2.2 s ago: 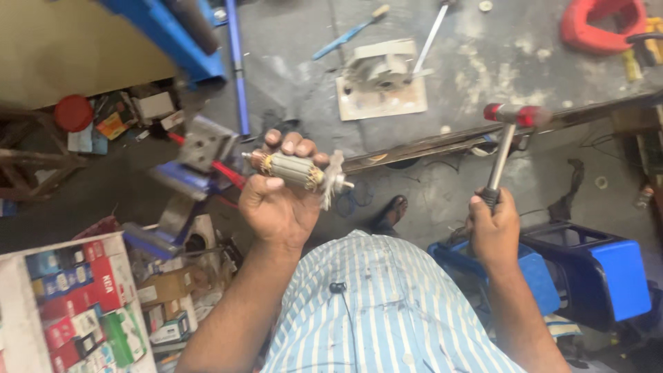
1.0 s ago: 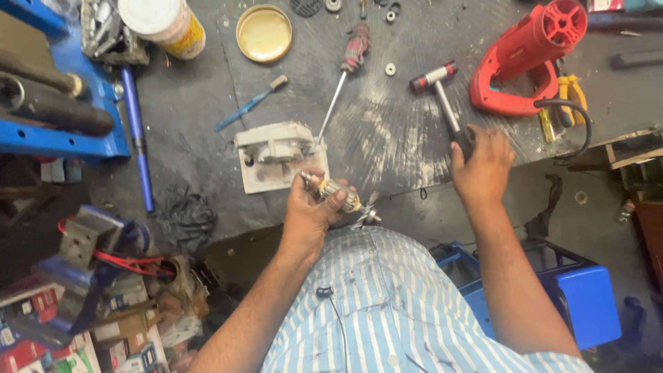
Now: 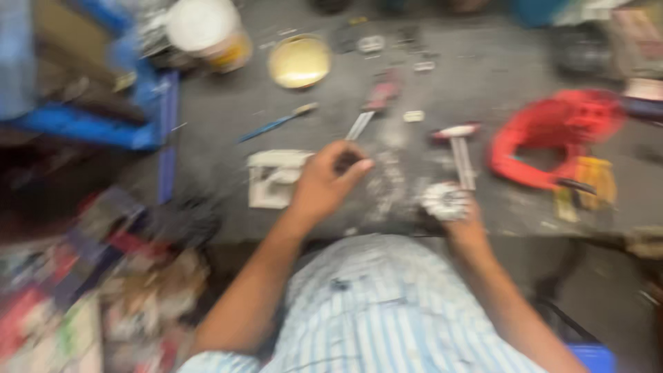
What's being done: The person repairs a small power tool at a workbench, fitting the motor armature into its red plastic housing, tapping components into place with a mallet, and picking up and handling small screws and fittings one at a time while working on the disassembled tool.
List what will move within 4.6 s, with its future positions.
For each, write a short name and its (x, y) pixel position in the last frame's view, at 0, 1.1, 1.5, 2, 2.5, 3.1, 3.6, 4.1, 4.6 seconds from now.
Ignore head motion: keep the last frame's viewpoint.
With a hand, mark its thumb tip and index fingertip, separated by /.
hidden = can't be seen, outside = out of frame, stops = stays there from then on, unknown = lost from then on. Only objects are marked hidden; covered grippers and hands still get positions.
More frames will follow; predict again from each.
motor armature with white fan: (446, 203) (414, 185) (419, 187) (422, 185) (419, 189) (432, 183) (447, 177) (435, 183) (441, 197)
screwdriver with taped red handle: (370, 112) (370, 112) (370, 112) (370, 112) (370, 112) (384, 103) (363, 112) (341, 122) (341, 122)
left hand: (370, 164)/(362, 161) (204, 132)/(175, 116) (176, 172)/(157, 152) (134, 231)/(72, 191) (125, 234)/(100, 220) (394, 112)/(394, 87) (373, 74)/(375, 60) (412, 75)/(412, 68) (423, 119)/(419, 116)
right hand: (430, 206)/(433, 191) (393, 192)/(406, 172) (398, 195)/(414, 176) (401, 194)/(414, 178) (398, 201)/(412, 178) (419, 193)/(418, 167) (432, 178)/(432, 159) (429, 187)/(423, 173) (445, 184)/(417, 175)

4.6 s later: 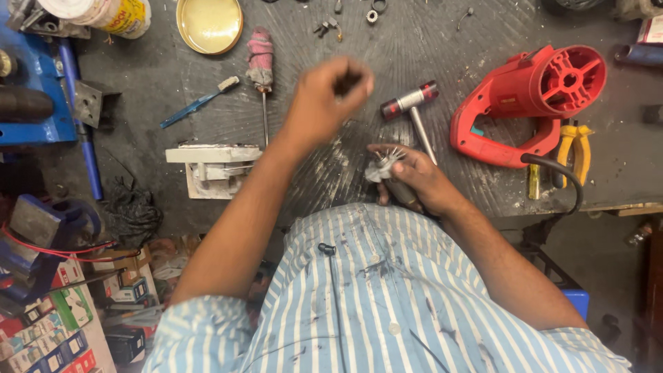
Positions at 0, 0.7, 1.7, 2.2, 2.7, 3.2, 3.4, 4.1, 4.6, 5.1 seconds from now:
motor armature with white fan: (394, 178) (402, 239) (395, 250) (400, 247) (404, 244) (403, 241) (395, 239) (386, 233) (382, 235) (379, 233)
tiny metal shaft fitting: hidden (372, 212) (364, 222) (359, 215) (346, 208) (362, 208) (365, 208) (368, 214) (367, 222) (364, 222)
left hand: (368, 85)/(364, 80) (362, 219)/(365, 203) (359, 233)/(358, 216) (355, 223)/(352, 214) (343, 212)/(342, 204) (354, 214)/(357, 203) (355, 220)/(359, 208) (361, 219)/(364, 209) (357, 227)/(360, 216) (354, 225)/(359, 216)
right hand: (395, 166)/(371, 150) (409, 187)/(364, 202) (399, 214)/(361, 199) (404, 204)/(360, 199) (410, 193)/(358, 202) (413, 192)/(362, 196) (408, 213)/(364, 188) (399, 226)/(365, 185) (388, 241)/(367, 184) (383, 238)/(365, 182)

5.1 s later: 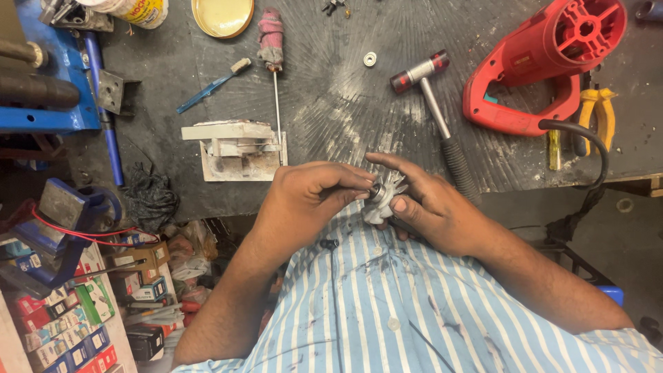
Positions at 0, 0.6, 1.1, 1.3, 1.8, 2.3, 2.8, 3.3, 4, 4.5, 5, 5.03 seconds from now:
motor armature with white fan: (390, 202) (389, 201) (390, 201) (398, 203) (399, 202) (401, 204) (402, 205) (404, 208) (409, 214) stops
left hand: (363, 193)/(368, 184) (364, 194)/(368, 185) (365, 193)/(369, 183) (376, 193)/(374, 178) (377, 201)/(372, 191) (371, 202)/(358, 202) (369, 192)/(367, 184) (369, 191)/(364, 178) (361, 195)/(372, 185) (370, 190)/(368, 180) (364, 193)/(367, 176) (364, 193)/(367, 176)
right hand: (393, 203)/(374, 155) (392, 203)/(374, 158) (393, 199)/(374, 159) (407, 206)/(380, 159) (410, 206)/(380, 157) (419, 205)/(380, 157) (424, 185)/(376, 157) (419, 181)/(376, 156) (412, 171)/(373, 164) stops

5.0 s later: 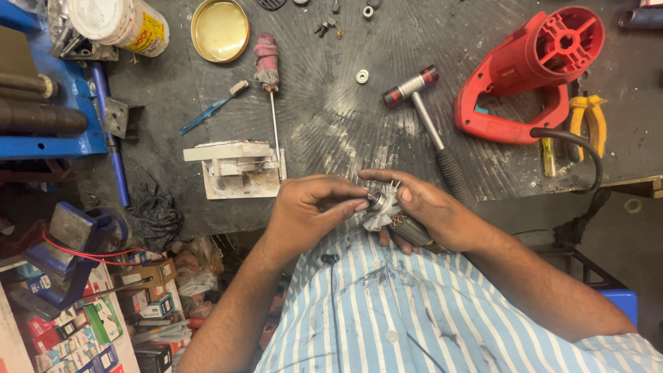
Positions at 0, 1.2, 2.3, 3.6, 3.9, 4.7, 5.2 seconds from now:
motor armature with white fan: (404, 225) (392, 225) (427, 201) (338, 285) (327, 292) (314, 307) (331, 296)
left hand: (361, 207)/(363, 191) (358, 215)/(360, 205) (309, 183)/(311, 169) (286, 264)/(287, 248) (266, 259)/(275, 251) (270, 275)/(283, 257) (252, 223)/(256, 211)
right hand: (403, 184)/(363, 176) (394, 215)/(366, 178) (449, 145)/(385, 153) (328, 242)/(304, 235) (314, 249)/(301, 236) (313, 266)/(291, 248) (347, 260)/(309, 235)

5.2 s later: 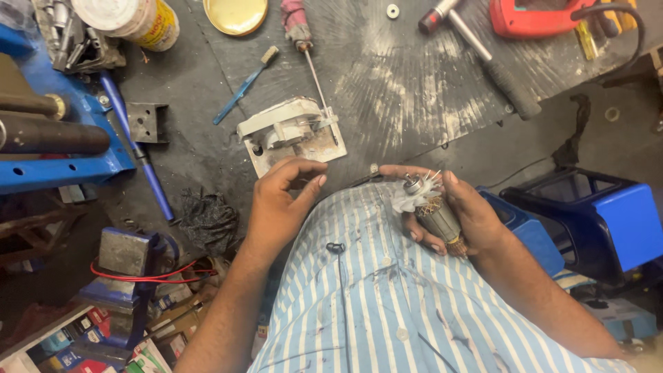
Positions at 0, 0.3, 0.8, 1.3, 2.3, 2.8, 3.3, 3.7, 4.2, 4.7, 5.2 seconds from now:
motor armature with white fan: (435, 217) (430, 211) (463, 187) (491, 152) (470, 140) (463, 143) (465, 148) (634, 72) (585, 69) (447, 84) (428, 88)
red-tipped mallet with black grip: (478, 49) (478, 49) (478, 49) (478, 49) (478, 49) (478, 49) (478, 49) (478, 49) (452, 55) (371, 40) (412, 116)
small steel sleeve nut: outside outside outside outside (468, 110) (469, 108) (465, 121) (537, 88) (628, 45) (457, 76) (447, 77)
left hand: (323, 180)/(323, 167) (321, 168)/(320, 150) (368, 32)/outside outside (440, 138)/(444, 114) (440, 131)/(446, 116) (444, 141)/(449, 129) (454, 67)/(443, 58) (464, 50)/(438, 56) (383, 60)/(352, 32) (407, 143)/(386, 146)
right hand: (448, 169)/(385, 174) (440, 173)/(379, 168) (476, 155)/(410, 147) (520, 153)/(438, 130) (474, 157)/(432, 129) (464, 159)/(428, 132) (468, 164)/(429, 136) (592, 129)/(545, 41) (536, 82)/(543, 80) (423, 104)/(429, 89) (401, 102)/(407, 88)

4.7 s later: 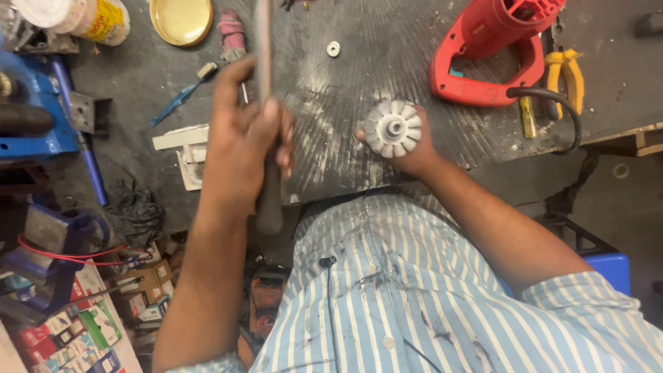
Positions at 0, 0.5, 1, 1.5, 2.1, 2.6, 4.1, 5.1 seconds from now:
motor armature with white fan: (394, 130) (374, 129) (366, 127) (365, 127) (361, 129) (360, 134) (346, 132) (394, 89)
red-tipped mallet with black grip: (266, 93) (327, 165) (326, 164) (183, 303) (294, 145) (318, 102) stops
small steel sleeve nut: (395, 127) (384, 127) (374, 127) (363, 126) (358, 128) hidden (335, 131) (410, 47)
left hand: (275, 116)/(261, 76) (316, 190)/(300, 187) (322, 173)/(302, 167) (142, 323)/(204, 311) (291, 164)/(283, 148) (355, 147)/(348, 127) (328, 125)/(317, 126) (340, 64)/(340, 30)
right hand: (366, 144)/(376, 130) (345, 138)/(352, 125) (343, 139)/(348, 127) (345, 138)/(348, 129) (344, 141)/(348, 131) (340, 145)/(344, 132) (332, 147)/(341, 131) (386, 97)/(383, 79)

